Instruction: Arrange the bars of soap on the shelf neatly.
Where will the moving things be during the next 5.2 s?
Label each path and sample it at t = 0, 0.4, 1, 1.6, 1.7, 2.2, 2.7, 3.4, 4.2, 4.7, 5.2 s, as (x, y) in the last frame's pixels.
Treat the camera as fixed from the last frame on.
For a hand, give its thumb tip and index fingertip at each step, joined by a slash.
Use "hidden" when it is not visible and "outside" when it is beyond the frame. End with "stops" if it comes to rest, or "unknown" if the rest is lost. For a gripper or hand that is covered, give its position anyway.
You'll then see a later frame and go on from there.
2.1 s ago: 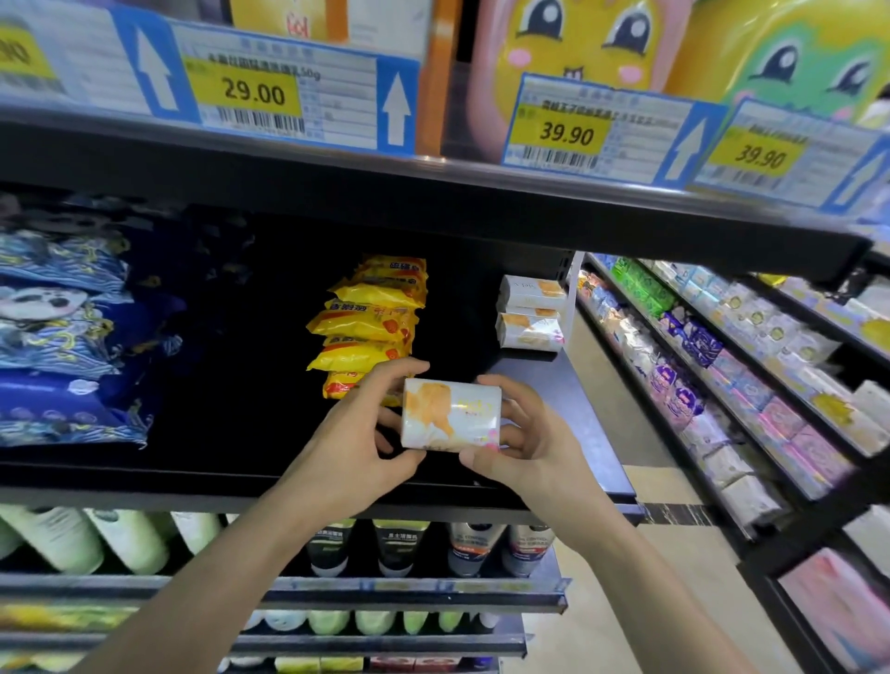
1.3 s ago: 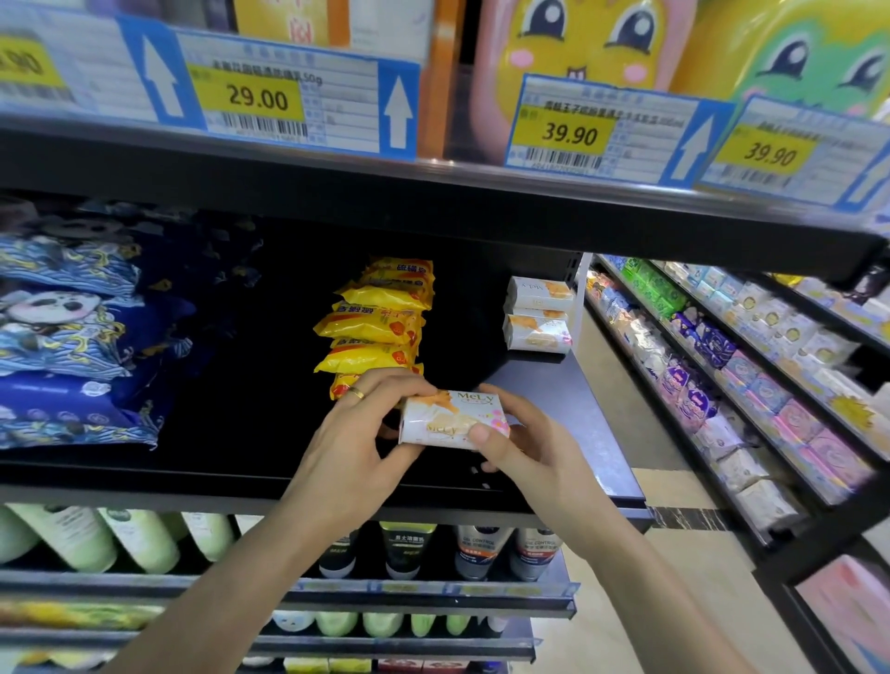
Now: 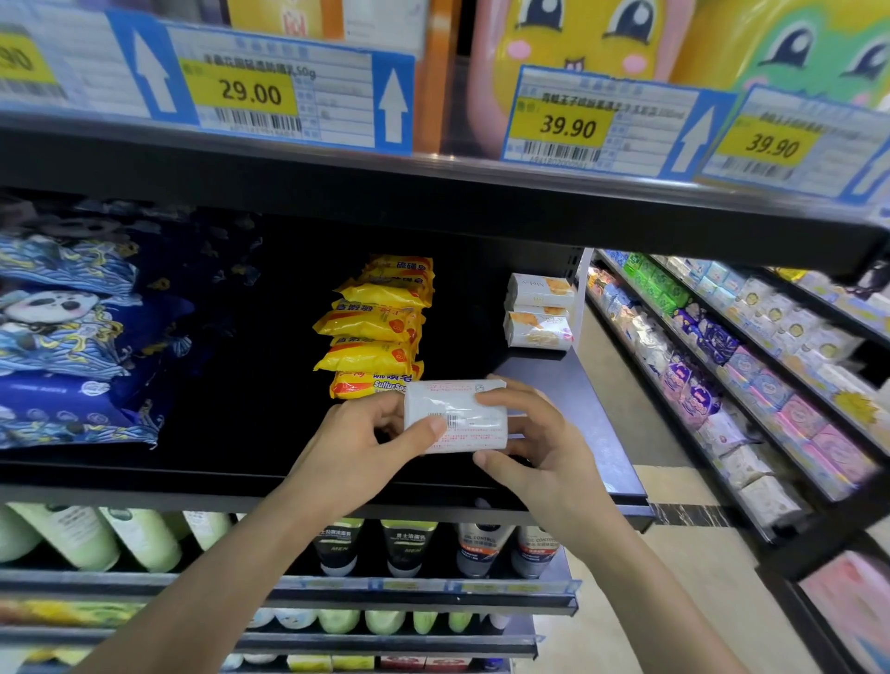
white and orange MeLy soap bar: (455, 416) (467, 410) (466, 416) (455, 405) (454, 408) (445, 423) (481, 376) (472, 369) stops
white and orange MeLy soap bar: (538, 329) (538, 329) (538, 329) (538, 329) (538, 329) (538, 329) (538, 329) (528, 325) (540, 343) (503, 401) (480, 437)
left hand: (437, 419)/(439, 407) (420, 401)/(431, 368) (436, 443)/(442, 387) (431, 421)/(434, 390) (433, 419)/(436, 395) (435, 411)/(440, 406) (407, 414)/(424, 430) (403, 421)/(424, 424) (404, 418)/(425, 424) (447, 428)/(434, 370) (455, 472)/(436, 382)
right hand: (479, 458)/(479, 405) (490, 445)/(494, 394) (497, 410)/(487, 392) (494, 415)/(506, 366) (462, 444)/(508, 364) (451, 461)/(455, 379) (484, 396)/(489, 337) (528, 331)/(524, 304) (547, 368)/(547, 341) (518, 436)/(506, 372) (494, 474)/(536, 369)

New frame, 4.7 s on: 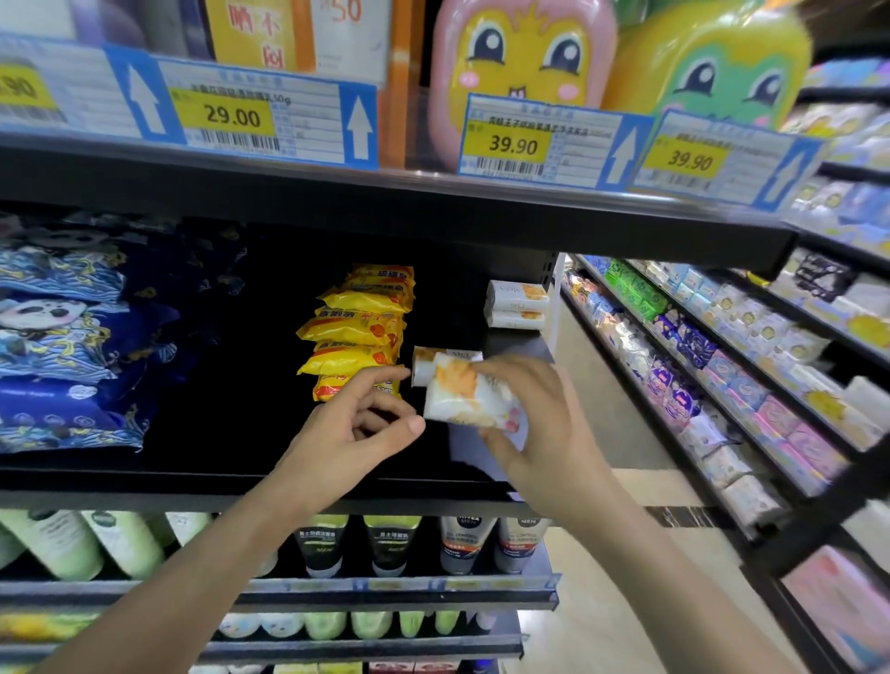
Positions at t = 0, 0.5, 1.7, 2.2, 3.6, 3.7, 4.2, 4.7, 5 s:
white and orange MeLy soap bar: (473, 395) (448, 425) (437, 448) (423, 434) (433, 448) (431, 454) (429, 445) (460, 404) (448, 400)
left hand: (423, 423)/(411, 369) (429, 463)/(412, 380) (414, 473)/(417, 413) (410, 447)/(409, 410) (418, 469)/(416, 414) (419, 468)/(416, 428) (423, 424)/(422, 431) (394, 436)/(393, 416) (396, 445)/(396, 425)
right hand: (492, 431)/(478, 370) (468, 466)/(503, 364) (471, 464)/(453, 431) (440, 500)/(477, 384) (467, 451)/(467, 406) (470, 454)/(470, 402) (431, 494)/(431, 407) (464, 429)/(466, 379) (452, 430)/(451, 392)

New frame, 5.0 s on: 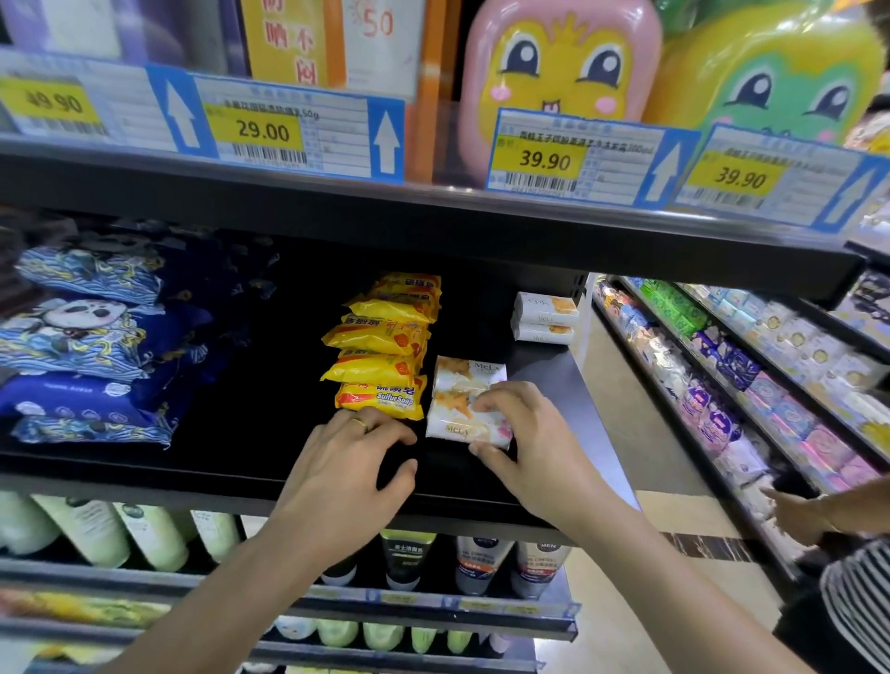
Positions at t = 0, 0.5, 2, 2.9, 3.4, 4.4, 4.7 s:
white and orange MeLy soap bar: (547, 310) (538, 308) (477, 409) (452, 454) (442, 480) (440, 460) (442, 466)
left hand: (414, 459)/(415, 438) (411, 455)/(415, 439) (426, 387)/(436, 390) (394, 448)/(411, 400) (416, 499)/(434, 423) (419, 450)/(427, 435) (418, 454)/(437, 447)
right hand: (472, 447)/(473, 407) (547, 331)/(547, 298) (496, 430)/(478, 391) (477, 498)/(483, 435) (485, 491)/(477, 452) (474, 509)/(467, 435) (501, 489)/(478, 438)

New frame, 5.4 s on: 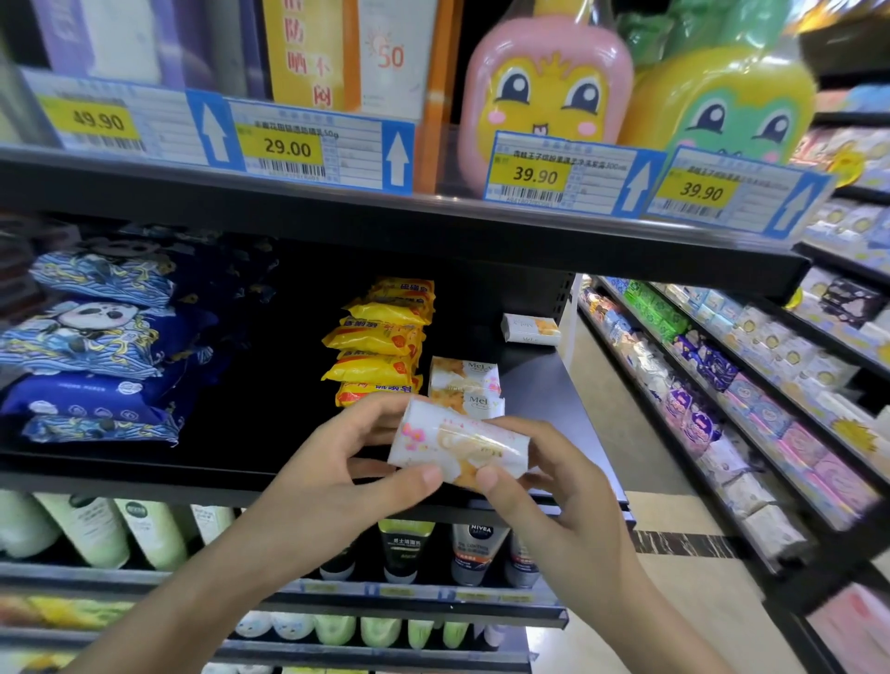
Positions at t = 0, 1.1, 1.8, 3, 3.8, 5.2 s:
white and orange MeLy soap bar: (459, 446) (469, 447) (466, 360) stops
white and orange MeLy soap bar: (530, 329) (530, 329) (530, 329) (528, 340) (486, 417) (450, 446)
left hand: (439, 476)/(440, 412) (428, 419)/(441, 444) (400, 463)/(396, 436) (402, 448)/(401, 422) (445, 407)/(450, 398) (375, 419)/(389, 391)
right hand: (485, 471)/(484, 432) (468, 490)/(461, 421) (460, 383)/(456, 342) (533, 360)/(536, 332) (514, 459)/(489, 399) (487, 469)/(486, 419)

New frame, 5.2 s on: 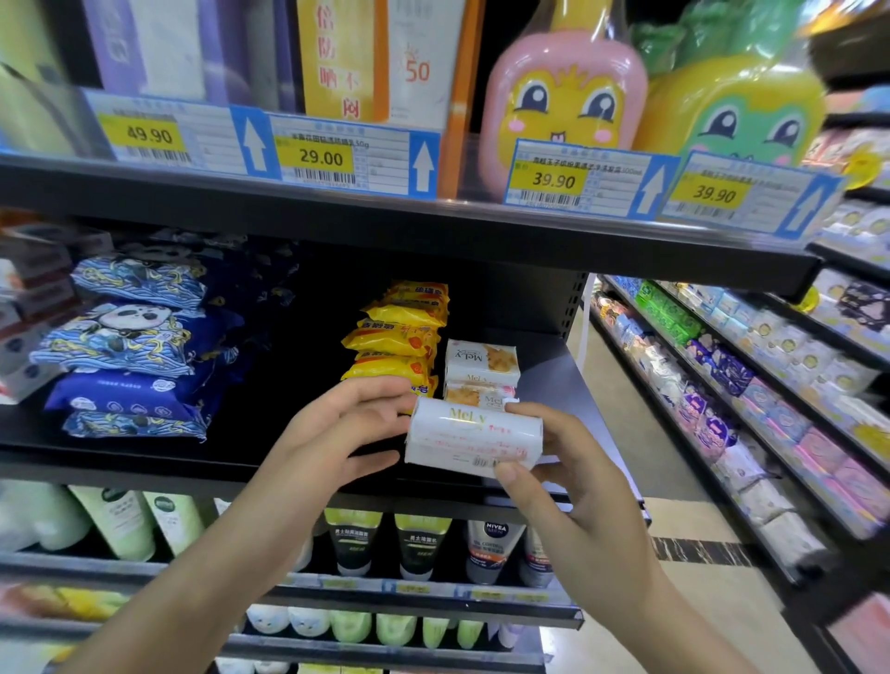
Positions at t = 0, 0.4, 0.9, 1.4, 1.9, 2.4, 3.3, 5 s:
white and orange MeLy soap bar: (473, 439) (476, 436) (472, 441) (478, 454) (460, 427) (455, 421) (516, 407) (556, 328)
left hand: (398, 415)/(411, 389) (417, 473)/(431, 373) (420, 471)/(455, 406) (440, 471)/(454, 411) (434, 448)/(435, 412) (427, 413)/(436, 415) (427, 441)/(443, 423) unknown
right hand: (506, 463)/(505, 416) (508, 446)/(506, 404) (504, 440)/(485, 431) (524, 425)/(477, 451) (537, 423)/(513, 415) (471, 479)/(483, 401) (520, 441)/(526, 396) (495, 373)/(495, 351)

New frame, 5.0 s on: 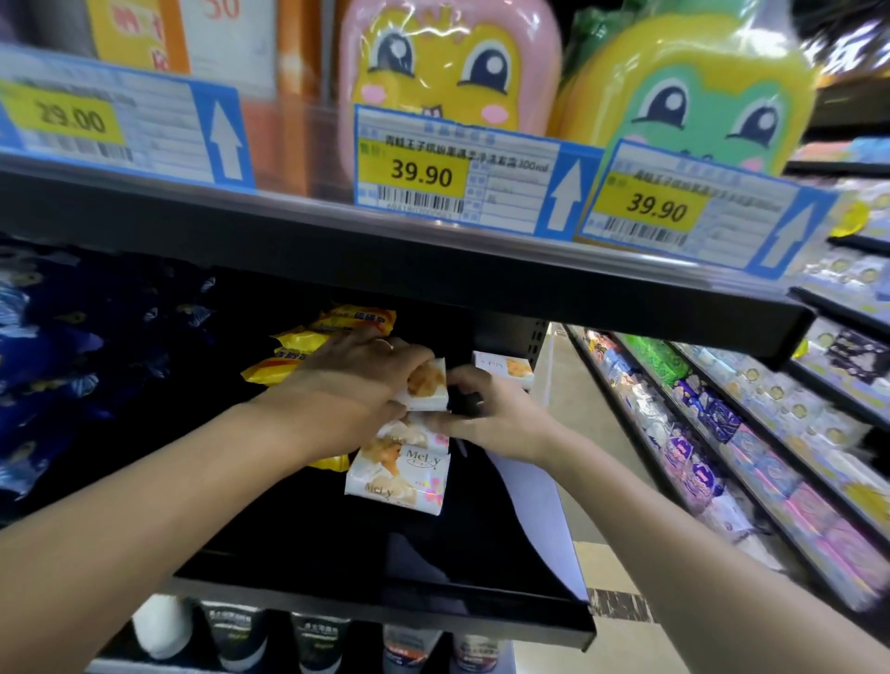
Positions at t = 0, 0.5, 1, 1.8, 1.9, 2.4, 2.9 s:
white and orange MeLy soap bar: (414, 431) (410, 423) (501, 358) (511, 353) stops
white and orange MeLy soap bar: (398, 475) (398, 475) (398, 475) (398, 475) (398, 475) (398, 475) (420, 454)
white and orange MeLy soap bar: hidden hidden (452, 367) (518, 395) (518, 395) (495, 389) (495, 389)
right hand: (424, 420)/(431, 392) (417, 426)/(396, 405) (491, 375)/(501, 363) (521, 368)/(517, 368) (513, 366)/(508, 364) (456, 404)/(447, 390) (419, 487)/(408, 430)

